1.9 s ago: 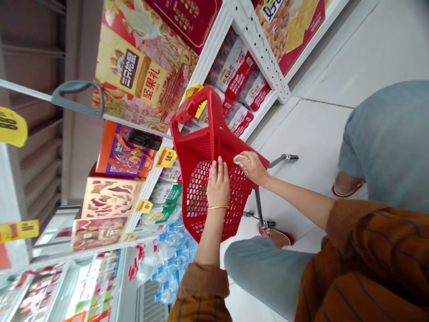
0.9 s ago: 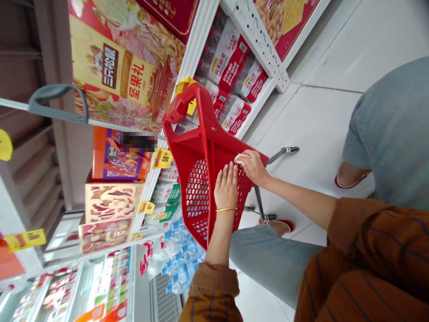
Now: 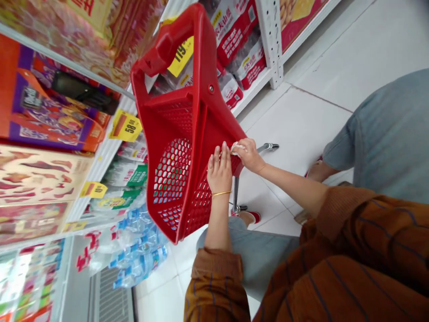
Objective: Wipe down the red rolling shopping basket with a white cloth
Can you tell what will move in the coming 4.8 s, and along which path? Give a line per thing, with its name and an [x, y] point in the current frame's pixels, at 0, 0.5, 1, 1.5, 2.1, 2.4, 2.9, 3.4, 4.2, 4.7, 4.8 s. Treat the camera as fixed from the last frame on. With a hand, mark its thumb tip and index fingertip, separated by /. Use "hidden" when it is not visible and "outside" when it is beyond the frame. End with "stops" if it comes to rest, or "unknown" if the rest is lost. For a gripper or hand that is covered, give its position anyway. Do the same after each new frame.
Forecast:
crumpled white cloth: [237, 148] [241, 153] [236, 150] [244, 155] [236, 153] [244, 158] [244, 151] [241, 151] [226, 153] [232, 156] [234, 156]
left hand: [227, 163]/[229, 146] [229, 165]/[230, 147] [229, 170]/[230, 152] [231, 172]/[233, 157] [228, 172]/[229, 156] [227, 172]/[228, 156] [226, 173]/[227, 157] [226, 175]/[228, 157] [222, 175]/[221, 158] [226, 176]/[224, 161] [228, 176]/[226, 162]
right hand: [235, 152]/[231, 151] [241, 156]/[237, 157] [233, 154]/[230, 153] [245, 157]/[240, 159] [236, 155]/[232, 154] [245, 158]/[241, 159] [242, 152]/[244, 146] [233, 157]/[243, 137] [225, 161]/[221, 154] [231, 160]/[227, 157] [233, 161]/[228, 159]

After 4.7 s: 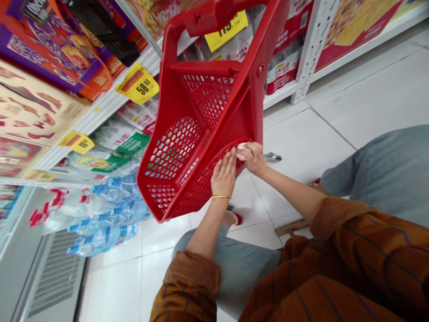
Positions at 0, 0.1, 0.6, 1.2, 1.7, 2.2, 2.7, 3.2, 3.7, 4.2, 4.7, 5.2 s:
crumpled white cloth: [242, 151] [243, 152] [244, 161] [237, 151] [240, 155] [243, 163] [235, 140] [228, 141] [237, 148] [219, 148] [227, 156] [237, 165]
left hand: [232, 169]/[236, 152] [233, 170]/[237, 154] [231, 173]/[237, 159] [228, 171]/[231, 157] [228, 169]/[230, 154] [228, 169]/[231, 154] [226, 169]/[227, 153] [226, 165]/[220, 149] [225, 166]/[220, 150] [224, 167]/[216, 153] [221, 171]/[221, 156] [227, 176]/[231, 161]
right hand: [240, 155]/[235, 151] [240, 156]/[236, 153] [245, 164]/[240, 163] [238, 156]/[231, 153] [240, 158]/[235, 154] [245, 164]/[240, 162] [234, 146]/[228, 141] [227, 142]/[221, 135] [239, 148]/[232, 142] [217, 148]/[214, 141] [226, 157]/[222, 151] [236, 166]/[233, 163]

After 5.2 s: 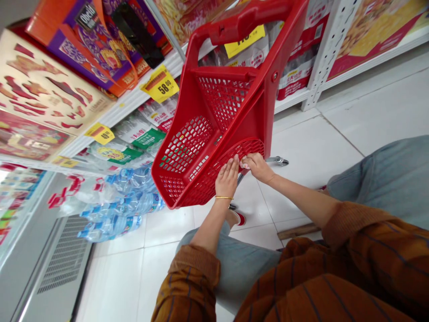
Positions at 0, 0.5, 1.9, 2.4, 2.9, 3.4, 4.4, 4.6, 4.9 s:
crumpled white cloth: [245, 164] [239, 154] [244, 165] [243, 166] [245, 170] [240, 173] [240, 161] [240, 161] [236, 157]
left hand: [234, 172]/[240, 159] [231, 175]/[236, 162] [232, 178]/[238, 165] [231, 179]/[237, 166] [231, 180]/[237, 167] [230, 181]/[234, 169] [227, 179]/[230, 166] [226, 179]/[230, 166] [225, 177]/[225, 164]
right hand: [244, 164]/[241, 162] [238, 155]/[234, 151] [242, 165]/[239, 160] [243, 167]/[238, 163] [245, 171]/[241, 171] [241, 178]/[238, 175] [236, 172]/[231, 166] [241, 167]/[231, 165] [235, 164]/[230, 160]

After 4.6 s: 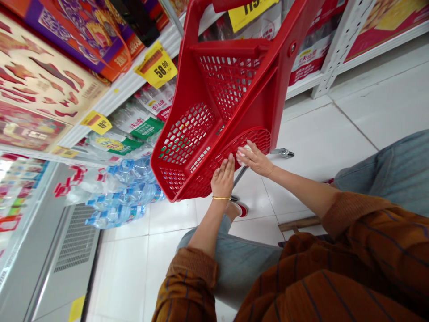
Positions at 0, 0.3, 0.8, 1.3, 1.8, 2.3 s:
crumpled white cloth: [244, 153] [240, 148] [237, 149] [244, 162] [241, 154] [243, 155]
right hand: [245, 159]/[235, 157] [239, 156]/[234, 151] [239, 156]/[230, 151] [249, 169]/[241, 167] [235, 165]/[230, 158] [243, 159]/[232, 156]

